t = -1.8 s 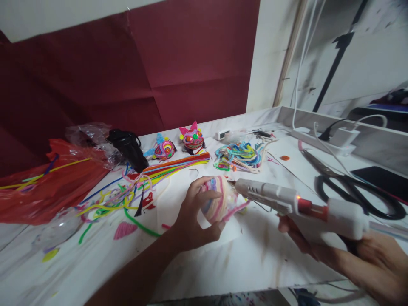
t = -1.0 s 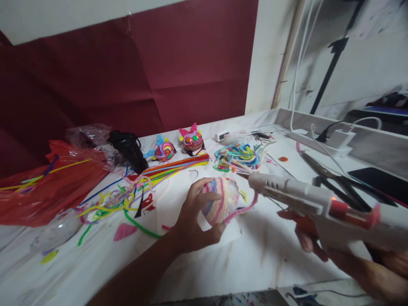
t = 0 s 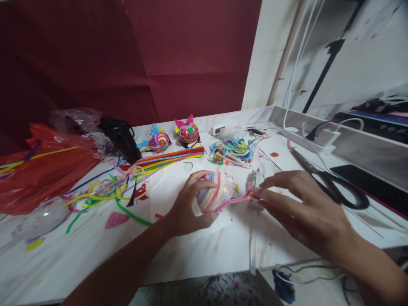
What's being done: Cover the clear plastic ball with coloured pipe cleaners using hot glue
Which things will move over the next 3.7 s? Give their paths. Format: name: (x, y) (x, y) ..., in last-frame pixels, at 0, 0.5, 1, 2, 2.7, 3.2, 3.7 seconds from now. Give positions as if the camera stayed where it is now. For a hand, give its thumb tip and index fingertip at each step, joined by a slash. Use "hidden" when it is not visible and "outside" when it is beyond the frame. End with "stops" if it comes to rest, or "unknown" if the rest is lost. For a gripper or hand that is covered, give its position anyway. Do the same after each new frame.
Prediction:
ball wrapped in pastel pipe cleaners: (217, 193) (217, 193) (217, 193) (218, 195) (210, 192) (199, 184) (190, 177)
pink pipe cleaner: (236, 201) (229, 198) (226, 194) (227, 196) hidden hidden hidden
left hand: (214, 213)/(217, 187) (216, 214)/(219, 189) (215, 214)/(220, 189) (212, 217)/(222, 196) (207, 213)/(217, 190) (199, 202)/(203, 180) (189, 189)/(193, 172)
right hand: (266, 199)/(255, 194) (243, 187)/(242, 188) (232, 179)/(232, 183) (233, 179)/(232, 182) (219, 184)/(224, 170) (207, 176)/(214, 170) unknown

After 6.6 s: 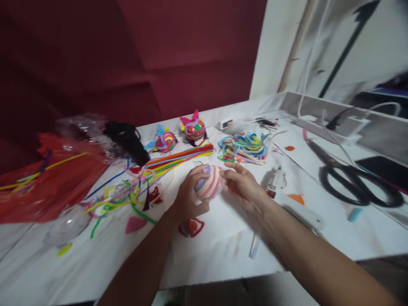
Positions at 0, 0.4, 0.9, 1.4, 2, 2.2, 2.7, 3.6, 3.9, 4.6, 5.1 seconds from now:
left hand: (208, 199)/(211, 177) (211, 200)/(211, 176) (213, 197)/(211, 175) (211, 190)/(205, 181) (212, 185)/(199, 179) (212, 187)/(199, 175) (208, 186)/(199, 175) (210, 192)/(203, 180) (208, 186)/(202, 181) (204, 187)/(198, 180) (203, 182)/(199, 176)
right hand: (220, 173)/(228, 162) (221, 173)/(229, 164) (223, 172)/(232, 165) (216, 174)/(229, 164) (214, 180)/(227, 166) (212, 180)/(224, 168) (212, 180)/(216, 173) (213, 185)/(225, 173) (211, 186)/(224, 173) (207, 191)/(221, 176) (209, 189)/(222, 173)

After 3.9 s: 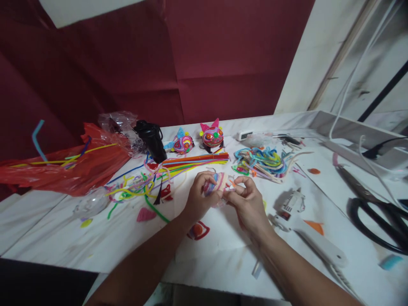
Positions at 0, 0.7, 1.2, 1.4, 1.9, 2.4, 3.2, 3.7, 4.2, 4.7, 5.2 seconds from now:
ball wrapped in pastel pipe cleaners: (218, 186) (216, 187) (218, 187) (217, 186) (216, 183) (215, 181) (214, 179) (213, 179) (218, 177) (214, 177) (217, 181)
white hot glue gun: (293, 219) (293, 219) (293, 219) (293, 219) (293, 219) (293, 219) (293, 219) (293, 219) (293, 219) (293, 219) (287, 212)
left hand: (219, 192)/(214, 186) (215, 192)/(211, 184) (214, 186)/(212, 181) (216, 187)/(210, 179) (218, 188)/(213, 170) (220, 188)/(214, 171) (215, 183)/(211, 168) (213, 183)/(208, 168) (220, 182)/(211, 166) (217, 183)/(211, 166) (222, 188)/(214, 168)
right hand: (223, 192)/(237, 182) (218, 196)/(233, 184) (221, 194)/(235, 182) (221, 194)/(236, 181) (220, 196)/(236, 182) (219, 195)/(236, 182) (219, 195)/(228, 173) (221, 188)/(232, 178) (225, 182)/(237, 176) (254, 187)/(250, 186) (303, 232)/(286, 211)

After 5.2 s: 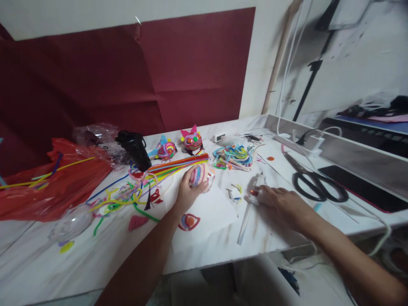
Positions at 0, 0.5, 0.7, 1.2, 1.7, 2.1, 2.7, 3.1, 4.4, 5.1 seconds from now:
ball wrapped in pastel pipe cleaners: (201, 177) (203, 178) (206, 179) (209, 181) (209, 181) (209, 181) (207, 182) (206, 183) (207, 183) (204, 182)
white hot glue gun: (256, 192) (294, 187) (280, 196) (268, 202) (267, 204) (266, 204) (263, 206) (260, 207) (265, 204) (251, 191)
left hand: (206, 181)/(198, 166) (208, 183)/(200, 167) (212, 186)/(203, 168) (215, 190)/(207, 168) (215, 190)/(207, 169) (214, 191)/(206, 170) (212, 191)/(205, 170) (213, 192)/(205, 172) (209, 192)/(205, 173) (207, 188)/(202, 172)
right hand: (269, 204)/(257, 192) (280, 194)/(283, 180) (268, 202)/(271, 188) (256, 205)/(263, 192) (255, 206)/(263, 195) (254, 207)/(263, 196) (252, 208)/(259, 197) (250, 210)/(258, 199) (259, 208)/(256, 199) (258, 200)/(252, 184)

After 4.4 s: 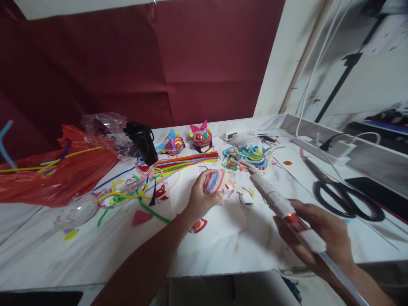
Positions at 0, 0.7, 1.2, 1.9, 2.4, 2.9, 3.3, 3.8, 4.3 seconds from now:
ball wrapped in pastel pipe cleaners: (218, 184) (214, 182) (216, 181) (214, 181) (211, 176) (221, 162) (236, 152) (238, 151) (245, 148)
white hot glue gun: (288, 216) (264, 196) (275, 199) stops
left hand: (220, 193)/(216, 172) (218, 189)/(213, 171) (218, 193)/(213, 170) (217, 192)/(212, 169) (215, 185)/(208, 165) (198, 170)/(194, 163) (195, 171)/(198, 169) (203, 177)/(205, 178) (206, 185)/(209, 184)
right hand: (279, 219)/(277, 208) (272, 207)/(266, 189) (225, 192)/(225, 191) (222, 189)/(226, 196) (220, 183)/(224, 188) (232, 163)/(234, 162) (248, 155)/(251, 152) (250, 156)/(255, 152) (259, 153)/(261, 152)

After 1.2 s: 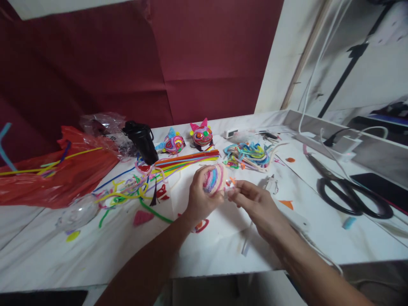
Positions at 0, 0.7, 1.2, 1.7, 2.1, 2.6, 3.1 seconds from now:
ball wrapped in pastel pipe cleaners: (217, 180) (215, 180) (211, 175) (222, 160) (237, 150) (239, 148) (246, 146)
left hand: (219, 192)/(214, 168) (218, 191)/(213, 168) (217, 184)/(208, 164) (198, 169)/(194, 161) (196, 170)/(198, 168) (204, 176)/(205, 177) (207, 184)/(210, 183)
right hand: (226, 191)/(226, 190) (223, 189)/(227, 195) (221, 182)/(225, 187) (234, 161)/(236, 160) (250, 153)/(252, 150) (252, 153)/(256, 149) (261, 150)/(263, 150)

